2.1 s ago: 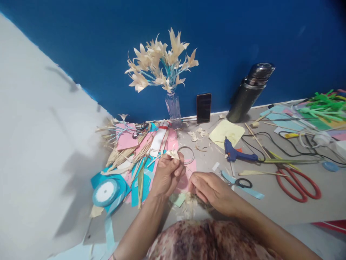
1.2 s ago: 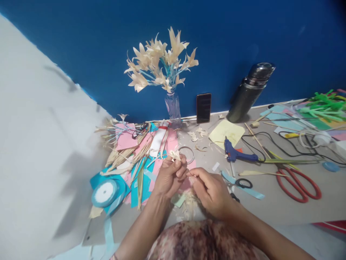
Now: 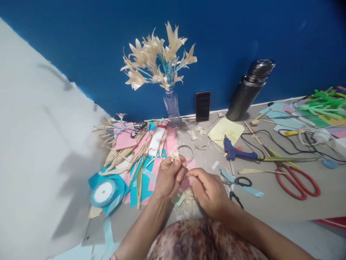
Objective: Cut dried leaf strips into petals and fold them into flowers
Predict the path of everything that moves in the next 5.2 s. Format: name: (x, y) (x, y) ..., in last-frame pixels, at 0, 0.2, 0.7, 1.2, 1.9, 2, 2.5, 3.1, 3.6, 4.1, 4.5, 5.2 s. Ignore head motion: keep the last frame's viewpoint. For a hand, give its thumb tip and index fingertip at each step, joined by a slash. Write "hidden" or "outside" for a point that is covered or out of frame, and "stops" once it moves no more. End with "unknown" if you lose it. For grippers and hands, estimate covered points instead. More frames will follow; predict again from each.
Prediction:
cream dried-leaf flower on a wire stem: (175, 155) (178, 158) (181, 155) (174, 151) (198, 124) (214, 104) (202, 122) (206, 128) (213, 121) (215, 118) (214, 128) (194, 145)
left hand: (180, 160)/(183, 161) (184, 163)/(187, 165) (188, 165)/(189, 161) (183, 160)/(179, 164) (187, 160)/(189, 166) (186, 160)/(188, 165) (184, 159)/(184, 164) (184, 160)/(184, 163) (185, 160)/(186, 164) (185, 161)/(185, 164) (185, 159)/(183, 155) (202, 148)/(203, 154)
right hand: (192, 178)/(187, 179) (192, 178)/(187, 183) (195, 174)/(189, 175) (198, 170)/(195, 174) (197, 146)/(194, 149) (203, 139)/(200, 140) (203, 144)/(201, 146) (206, 147)/(203, 149) (207, 144)/(205, 146) (208, 143)/(205, 146) (205, 147)/(203, 150) (200, 159)/(197, 161)

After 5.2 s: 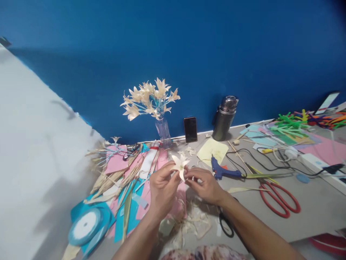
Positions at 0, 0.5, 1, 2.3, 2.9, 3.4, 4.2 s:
cream dried-leaf flower on a wire stem: (180, 166) (187, 176) (185, 180) (186, 181) (182, 180) (179, 175) (174, 173)
left hand: (184, 169)/(186, 175) (183, 176)/(188, 181) (181, 179)/(187, 185) (183, 182)/(188, 188) (183, 181)/(187, 181) (180, 176)/(184, 182) (180, 178)/(179, 178)
right hand: (186, 179)/(184, 181) (189, 172)/(195, 177) (191, 176)/(196, 185) (192, 178)/(193, 186) (187, 175)/(188, 185) (186, 171)/(186, 178) (183, 178)/(177, 178)

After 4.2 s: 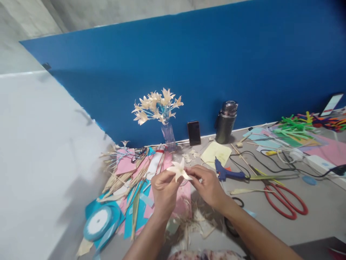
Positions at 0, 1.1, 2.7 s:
cream dried-leaf flower on a wire stem: (179, 170) (193, 132) (223, 127)
left hand: (185, 174)/(184, 174) (194, 179)/(199, 181) (199, 181)/(198, 184)
right hand: (188, 175)/(182, 175) (193, 169)/(190, 169) (207, 154)/(204, 156)

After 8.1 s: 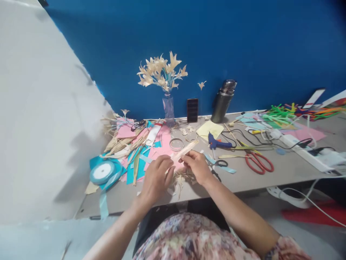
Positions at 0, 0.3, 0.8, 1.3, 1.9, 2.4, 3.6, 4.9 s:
pale dried leaf strip: (184, 152) (190, 154) (185, 147) (182, 146) (188, 143) (187, 141) (186, 138) (183, 136)
left hand: (172, 166)/(172, 162) (185, 163)/(180, 166) (188, 144)/(184, 147) (185, 144)/(181, 148) (168, 135)/(165, 134) (188, 145)/(185, 147) (185, 144)/(181, 148) (182, 141)/(178, 148)
right hand: (181, 156)/(181, 161) (186, 160)/(189, 164) (186, 145)/(189, 148) (185, 147)/(187, 148) (187, 137)/(191, 141) (184, 141)/(188, 147) (185, 139)/(187, 144) (235, 139)/(237, 138)

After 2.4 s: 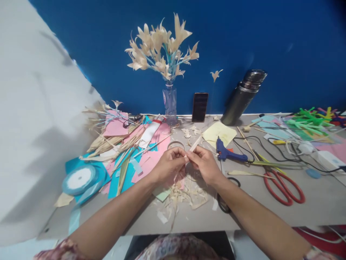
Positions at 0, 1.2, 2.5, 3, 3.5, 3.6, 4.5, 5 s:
pale dried leaf strip: (189, 152) (188, 148) (185, 143) (184, 148) (188, 145) (190, 145) (188, 146) (184, 153)
wooden stick: (248, 144) (248, 144) (248, 144) (254, 141) (259, 167) (261, 180) (176, 152) (197, 142)
left hand: (191, 159)/(186, 159) (187, 156)/(181, 160) (183, 150)/(177, 158) (184, 152)/(178, 158) (186, 154)/(181, 156) (188, 155)/(181, 158) (184, 159)/(180, 162) (178, 156)/(172, 160)
right hand: (186, 152)/(190, 159) (187, 150)/(189, 156) (252, 150)/(254, 148) (259, 148)/(261, 146) unknown

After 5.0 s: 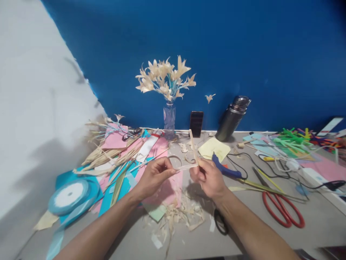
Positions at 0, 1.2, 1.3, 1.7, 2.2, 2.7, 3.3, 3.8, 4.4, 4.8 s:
pale dried leaf strip: (184, 168) (182, 174) (184, 175) (178, 163) (177, 166) (179, 166) (179, 174) (178, 176) (174, 163) (177, 174)
wooden stick: (196, 157) (190, 171) (190, 171) (179, 169) (223, 148) (182, 172) (178, 173) (178, 174) (198, 159) (177, 172)
left hand: (178, 170)/(171, 175) (182, 178)/(177, 183) (179, 175)/(173, 180) (178, 169)/(171, 175) (175, 169)/(169, 175) (177, 168)/(173, 172) (181, 174)/(176, 178) (181, 177)/(178, 181) (171, 167)/(166, 172) (179, 173)/(175, 177)
right hand: (198, 157)/(201, 173) (185, 165)/(189, 184) (194, 159)/(200, 177) (184, 163)/(180, 177) (214, 149)/(217, 169) (180, 168)/(184, 180) (182, 169)/(185, 185) (179, 173)/(190, 187) (204, 150)/(203, 167) (178, 170)/(183, 186)

